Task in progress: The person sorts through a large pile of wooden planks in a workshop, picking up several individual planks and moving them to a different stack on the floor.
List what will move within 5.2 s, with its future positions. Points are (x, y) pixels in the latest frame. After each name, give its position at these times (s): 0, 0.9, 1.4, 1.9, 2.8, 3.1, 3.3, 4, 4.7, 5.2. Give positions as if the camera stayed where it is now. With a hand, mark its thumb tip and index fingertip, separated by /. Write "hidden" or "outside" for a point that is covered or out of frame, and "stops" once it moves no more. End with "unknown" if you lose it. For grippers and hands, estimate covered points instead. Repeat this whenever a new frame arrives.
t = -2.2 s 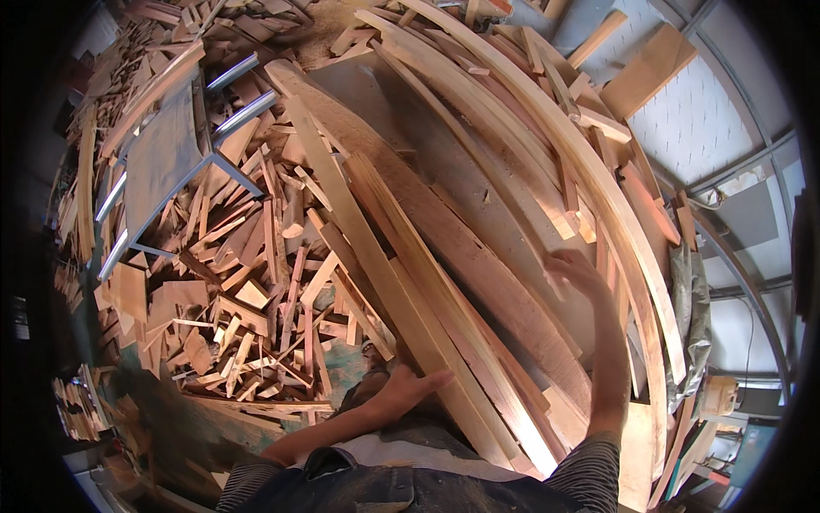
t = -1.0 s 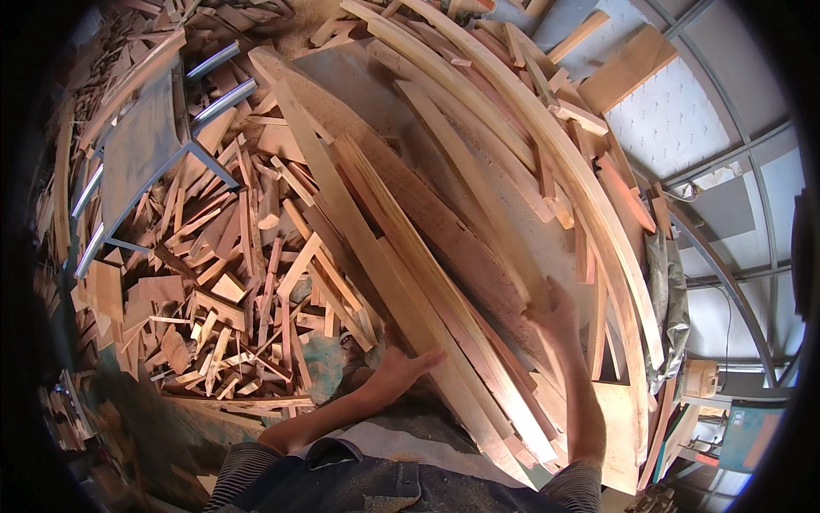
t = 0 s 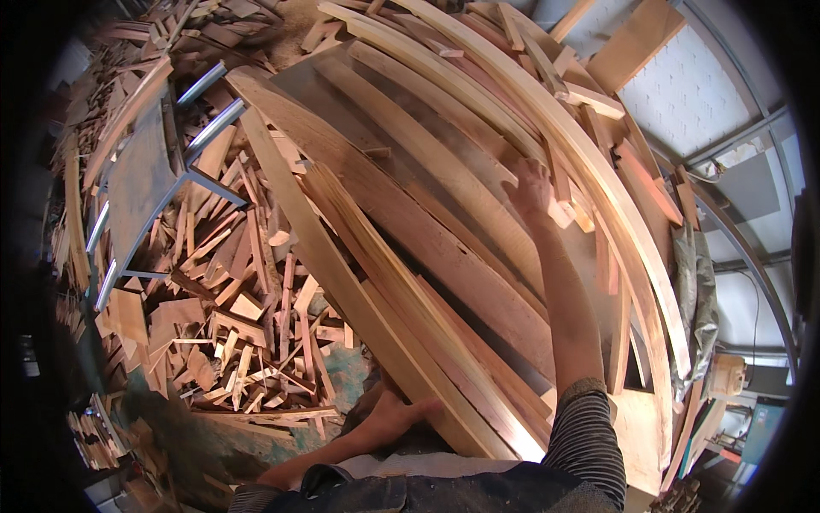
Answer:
pale pinkish plank: (448, 109) (448, 109) (458, 116) (464, 147) stops
very long pale plank: (583, 147) (583, 147) (583, 147) (583, 147) (606, 166) (641, 197) (635, 189) (596, 126) stops
wide yellowish plank: (468, 92) (468, 92) (468, 92) (468, 92) (468, 92) (468, 92) (468, 92) (492, 120) (507, 205) (511, 229)
left hand: (437, 401)/(416, 366) (438, 395)/(418, 362) (426, 396)/(400, 362) (431, 401)/(409, 370) (428, 403)/(411, 374) (427, 397)/(408, 366) (427, 396)/(405, 363) (433, 396)/(419, 367) (442, 389)/(441, 380) (442, 392)/(439, 384)
right hand: (504, 184)/(516, 162) (544, 194)/(545, 168) (527, 184)/(527, 170) (539, 203)/(545, 189) (614, 225)/(629, 202) (651, 215)/(660, 204) (632, 193)/(636, 183) (569, 210)/(577, 193) (551, 266)/(557, 250) (520, 262)/(521, 252)

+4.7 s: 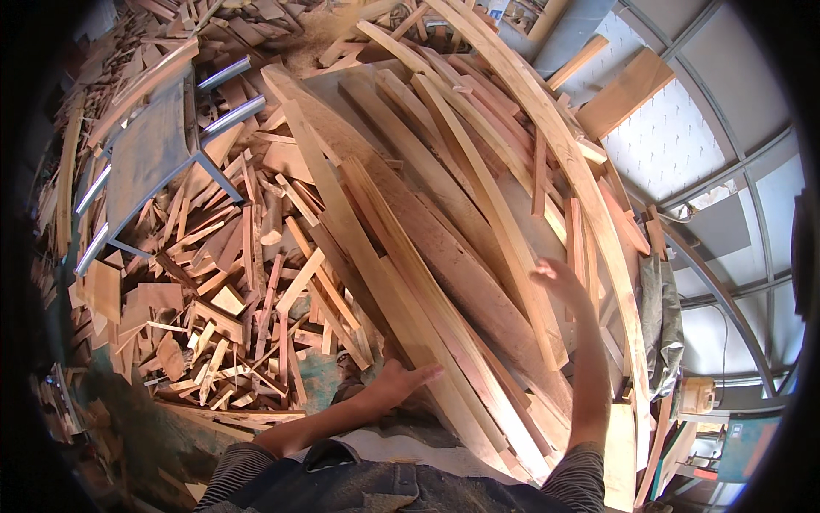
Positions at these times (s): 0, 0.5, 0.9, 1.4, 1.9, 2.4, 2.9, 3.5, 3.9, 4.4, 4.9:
bundle of wooden planks: (404, 301) (407, 306) (418, 317) (408, 320) (377, 298) (379, 290) (379, 293) (393, 292) (386, 289) (415, 302) (418, 314)
wide yellowish plank: (502, 218) (498, 242) (481, 275) (430, 313) (393, 280) (393, 274) (390, 270) (401, 267) (398, 270) (421, 310) (439, 319)
long pale plank with a knot: (487, 128) (487, 128) (487, 128) (487, 128) (497, 127) (475, 134) (485, 161) (502, 186) (509, 204) (504, 287) (505, 260)
left hand: (437, 368)/(432, 366) (439, 368)/(431, 368) (435, 366)/(423, 370) (427, 355)/(422, 356) (418, 376)/(401, 361) (426, 376)/(408, 357) (428, 375)/(411, 359) (434, 377)/(418, 360) (429, 368)/(413, 357) (442, 353)/(432, 356) (431, 350)/(420, 346)
right hand: (533, 275)/(539, 264) (507, 269)/(508, 262) (516, 397)/(531, 369) (507, 374)/(518, 358) (558, 224)/(563, 210) (534, 224)/(545, 224) (534, 225)/(530, 233) (539, 246)/(531, 249) (520, 287)/(523, 272) (543, 445)/(560, 424) (546, 369)/(556, 343)

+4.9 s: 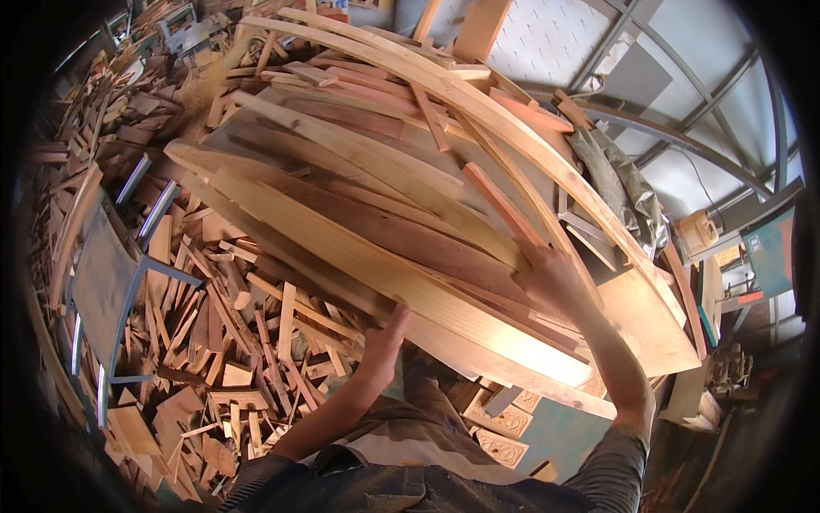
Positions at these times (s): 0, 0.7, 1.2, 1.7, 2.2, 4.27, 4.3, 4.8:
bundle of wooden planks: (378, 282) (379, 297) (392, 300) (396, 297) (383, 283) (321, 291) (321, 290) (328, 280)
wide yellowish plank: (384, 269) (379, 291) (393, 291) (395, 285) (377, 271) (304, 289) (304, 288) (312, 276)
narrow tan plank: (528, 195) (518, 183) (550, 231) (448, 241) (412, 242) (353, 242) (353, 241) (363, 230)
short pinkish-brown board: (311, 74) (311, 74) (311, 74) (311, 74) (311, 74) (304, 75) (305, 74) (359, 93)
left hand: (404, 306)/(399, 311) (389, 318)/(372, 310) (392, 311)/(376, 306) (399, 306)/(390, 306) (404, 307)/(403, 317) (409, 334)/(381, 333) (409, 334)/(382, 333) (410, 330)/(380, 321)
right hand: (521, 269)/(515, 241) (517, 196)/(523, 182) (583, 272)/(580, 243) (498, 299)/(499, 249) (461, 285)/(450, 254) (313, 91)/(324, 80) (311, 88)/(322, 81) (408, 123)/(407, 128)

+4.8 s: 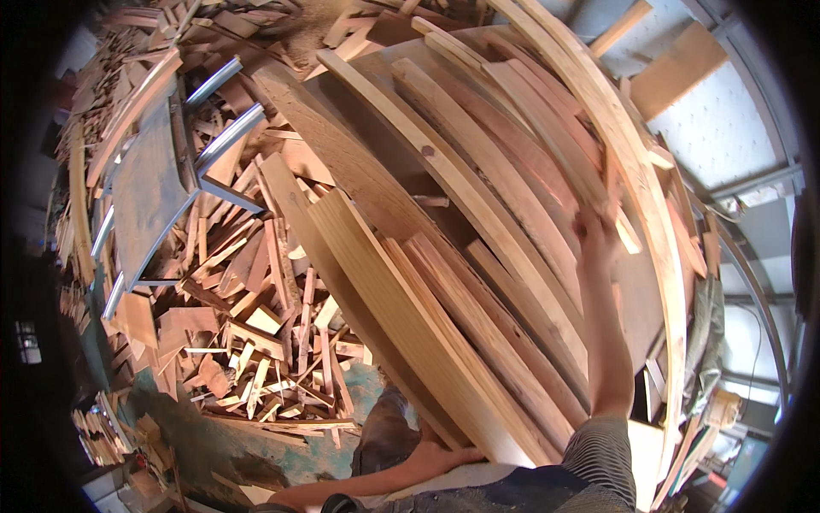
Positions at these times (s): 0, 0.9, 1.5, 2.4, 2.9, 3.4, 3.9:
bundle of wooden planks: (416, 346) (443, 367) (475, 386) (465, 381) (481, 380) (474, 401) (471, 390)
wide yellowish plank: (400, 333) (432, 359) (384, 287) (368, 278) (368, 264) (366, 282) (369, 274)
narrow tan plank: (484, 327) (499, 350) (523, 382) (518, 373) (525, 375) (489, 342) hidden
short pinkish-brown board: (551, 135) (611, 304) (479, 455) (474, 434) (478, 430) (487, 449) (481, 441)
reddish-brown board: (612, 186) (612, 186) (612, 186) (620, 233) (661, 370) (565, 429) (540, 407)
left hand: (479, 452)/(450, 412) (456, 428)/(440, 409) (448, 452)/(436, 389) (473, 450)/(433, 396) (472, 431)/(446, 388) (468, 431)/(430, 383) (444, 426)/(433, 392)
right hand: (587, 209)/(583, 213) (589, 342)/(609, 304) (490, 481)/(508, 456) (621, 260)/(617, 270) (683, 399)/(667, 393) (580, 483)/(595, 456) (570, 458)/(578, 437)

